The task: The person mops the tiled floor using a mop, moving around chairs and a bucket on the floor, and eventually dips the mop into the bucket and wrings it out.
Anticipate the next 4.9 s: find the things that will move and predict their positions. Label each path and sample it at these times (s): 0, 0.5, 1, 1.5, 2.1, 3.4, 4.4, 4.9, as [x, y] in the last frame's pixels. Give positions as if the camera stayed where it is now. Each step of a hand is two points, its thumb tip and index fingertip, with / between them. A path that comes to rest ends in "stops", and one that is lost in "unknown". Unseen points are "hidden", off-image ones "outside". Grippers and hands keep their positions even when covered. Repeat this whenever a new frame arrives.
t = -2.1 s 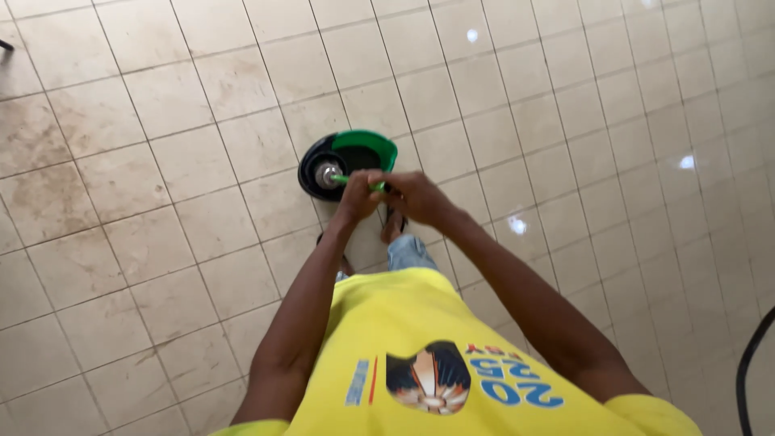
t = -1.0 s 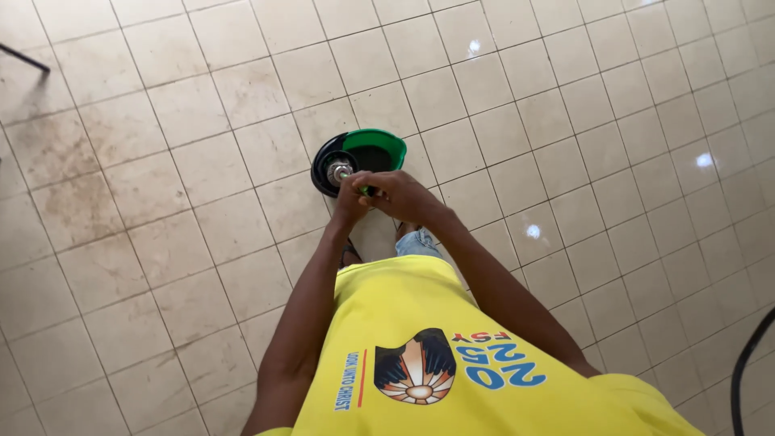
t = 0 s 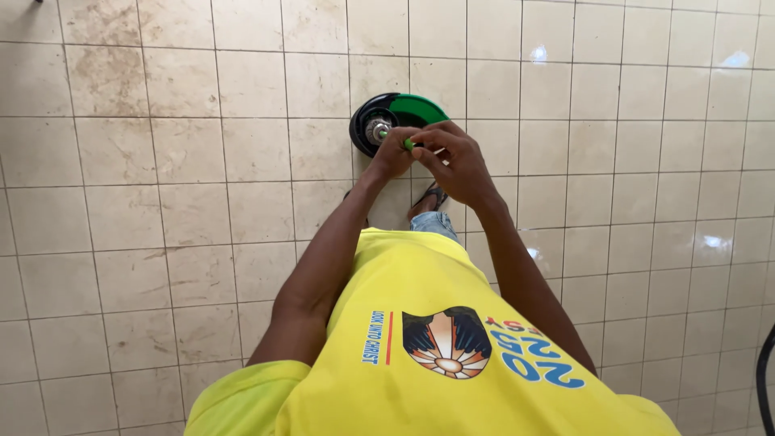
string mop with green handle: [384, 133] [388, 131] [401, 131] [405, 131] [406, 129] [403, 124] [404, 112] [404, 117]
left hand: [430, 146]/[431, 143] [429, 152]/[423, 150] [419, 157]/[421, 151] [425, 158]/[425, 148] [423, 153]/[423, 148] [464, 126]/[450, 140] [450, 138]/[446, 134] [446, 129]/[446, 124]
right hand: [417, 149]/[415, 139] [422, 152]/[409, 146] [410, 159]/[399, 154] [418, 155]/[403, 154] [417, 151]/[402, 150] [451, 140]/[456, 123] [448, 142]/[451, 110] [439, 128]/[441, 113]

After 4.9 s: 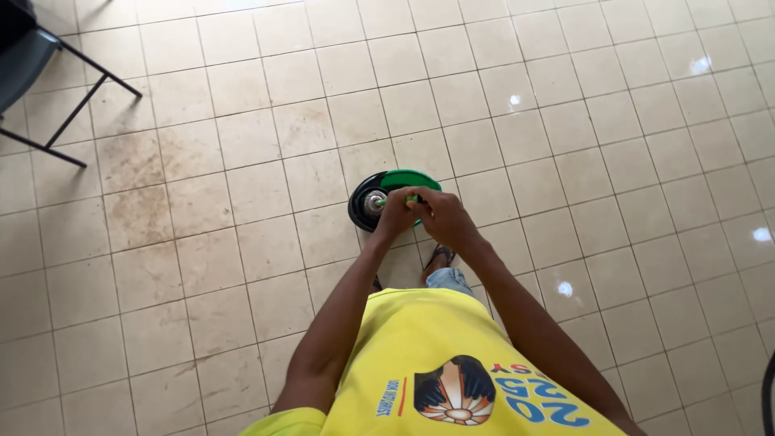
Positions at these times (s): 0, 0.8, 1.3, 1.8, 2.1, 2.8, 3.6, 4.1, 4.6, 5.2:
string mop with green handle: [381, 201] [379, 199] [384, 195] [390, 199] [392, 197] [400, 197] [384, 202] [381, 204] [376, 194] [372, 194]
left hand: [424, 202]/[423, 197] [430, 201]/[431, 197] [421, 192]/[412, 199] [425, 212]/[424, 205] [430, 203]/[429, 196] [442, 204]/[442, 199] [429, 197]/[420, 205] [415, 194]/[405, 206] [402, 177]/[392, 193] [393, 183]/[386, 199]
right hand: [411, 205]/[410, 193] [416, 199]/[415, 183] [404, 205]/[409, 188] [416, 213]/[413, 188] [421, 205]/[423, 190] [430, 216]/[430, 190] [416, 219]/[417, 198] [430, 213]/[429, 191] [449, 205]/[449, 194] [437, 201]/[436, 192]

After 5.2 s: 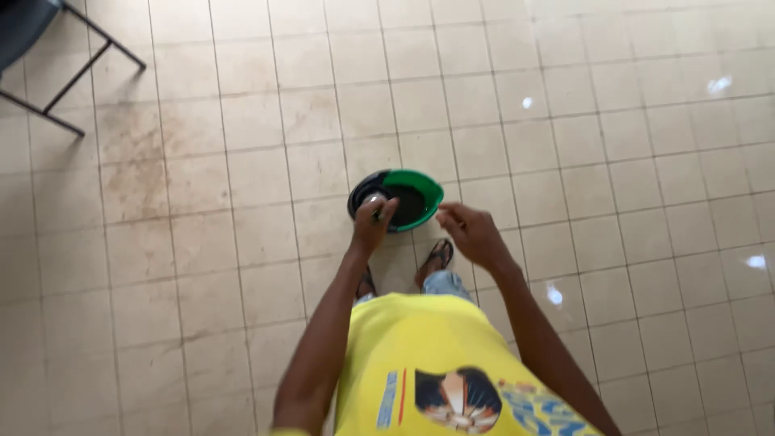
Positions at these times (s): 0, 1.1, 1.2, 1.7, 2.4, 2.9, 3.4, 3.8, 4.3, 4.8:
string mop with green handle: [375, 205] [369, 214] [368, 220] [381, 210] [400, 219] [402, 223] [385, 223] [369, 209] [394, 195] [411, 113]
left hand: [398, 196]/[388, 211] [389, 204]/[382, 213] [388, 208]/[382, 213] [405, 210]/[399, 216] [422, 207]/[409, 218] [426, 219]/[414, 224] [428, 251]/[414, 222] [316, 238]/[317, 231] [269, 198]/[277, 193] [236, 130]/[243, 132]
right hand: [441, 221]/[441, 211] [423, 243]/[424, 236] [431, 241]/[428, 235] [434, 228]/[425, 220] [442, 215]/[433, 215] [436, 229]/[427, 234] [415, 223]/[404, 221] [393, 203]/[397, 203] [450, 160]/[450, 169] [506, 77]/[487, 97]

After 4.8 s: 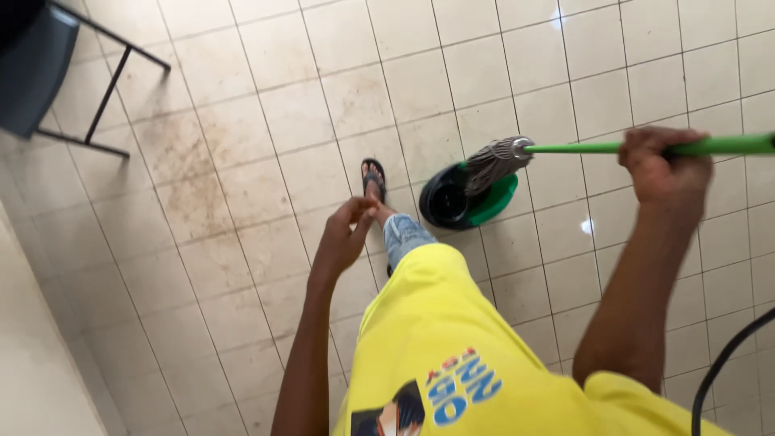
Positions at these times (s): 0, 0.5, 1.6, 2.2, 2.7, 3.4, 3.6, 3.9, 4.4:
string mop with green handle: [545, 149] [563, 65] [300, 93] [405, 63] [476, 109] [272, 98] [239, 56] [255, 52] [385, 103]
left hand: [376, 211]/[376, 205] [353, 133]/[356, 131] [234, 190]/[235, 190] [279, 207]/[274, 210] [278, 200]/[271, 208] [251, 190]/[246, 196] [259, 194]/[254, 200] [273, 196]/[267, 202] [281, 196]/[275, 204]
right hand: [688, 121]/[654, 139] [606, 91]/[598, 95] [335, 158]/[338, 148] [457, 126]/[458, 117] [471, 148]/[469, 151] [303, 158]/[308, 144] [277, 114]/[281, 110] [308, 98]/[309, 94] [451, 142]/[451, 131]

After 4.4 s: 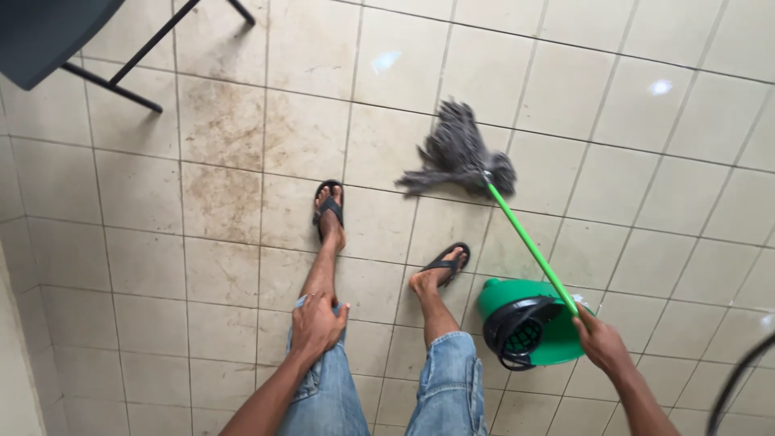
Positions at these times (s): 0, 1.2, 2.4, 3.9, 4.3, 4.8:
string mop with green handle: [504, 206] [366, 67] [557, 112] [429, 222] [314, 57] [280, 11]
left hand: [347, 303]/[334, 303] [329, 296]/[317, 291] [315, 291]/[306, 289] [249, 323]/[239, 322] [224, 312]/[217, 313] [234, 319]/[225, 320]
right hand: [570, 311]/[572, 291] [433, 166]/[432, 148] [519, 162]/[522, 165] [495, 314]/[503, 318] [365, 157]/[367, 146] [331, 100]/[327, 88]

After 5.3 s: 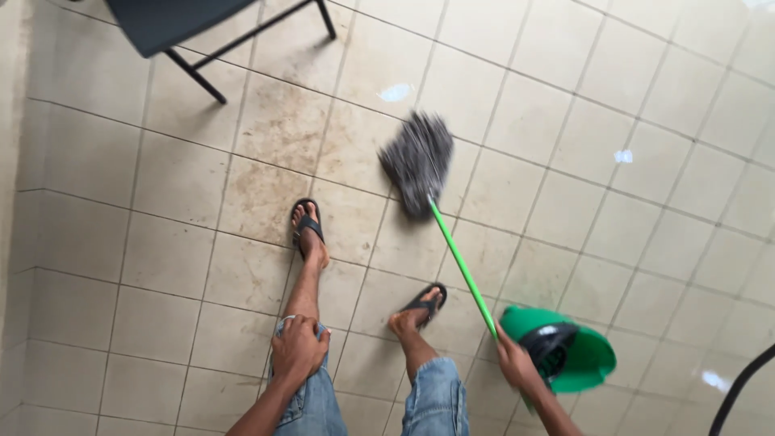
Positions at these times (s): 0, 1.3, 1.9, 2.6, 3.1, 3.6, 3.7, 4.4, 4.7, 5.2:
string mop with green handle: [444, 230] [383, 92] outside [390, 78] [353, 24] [350, 16] [350, 58] [334, 94] [372, 142] [361, 187]
left hand: [328, 331]/[317, 331] [299, 280]/[290, 285] [314, 265]/[306, 273] [287, 293]/[278, 297] [266, 286]/[258, 293] [261, 277]/[254, 285] [253, 280]/[245, 287] [275, 312]/[267, 316] [300, 338]/[291, 343] [305, 337]/[296, 338]
right hand: [494, 339]/[495, 313] [422, 195]/[424, 183] [374, 0]/[377, 5] [464, 175]/[462, 152] [391, 105]/[394, 99] [377, 110]/[385, 82] [380, 167]/[389, 141] [335, 178]/[347, 183] [418, 264]/[423, 233] [423, 288]/[423, 265]

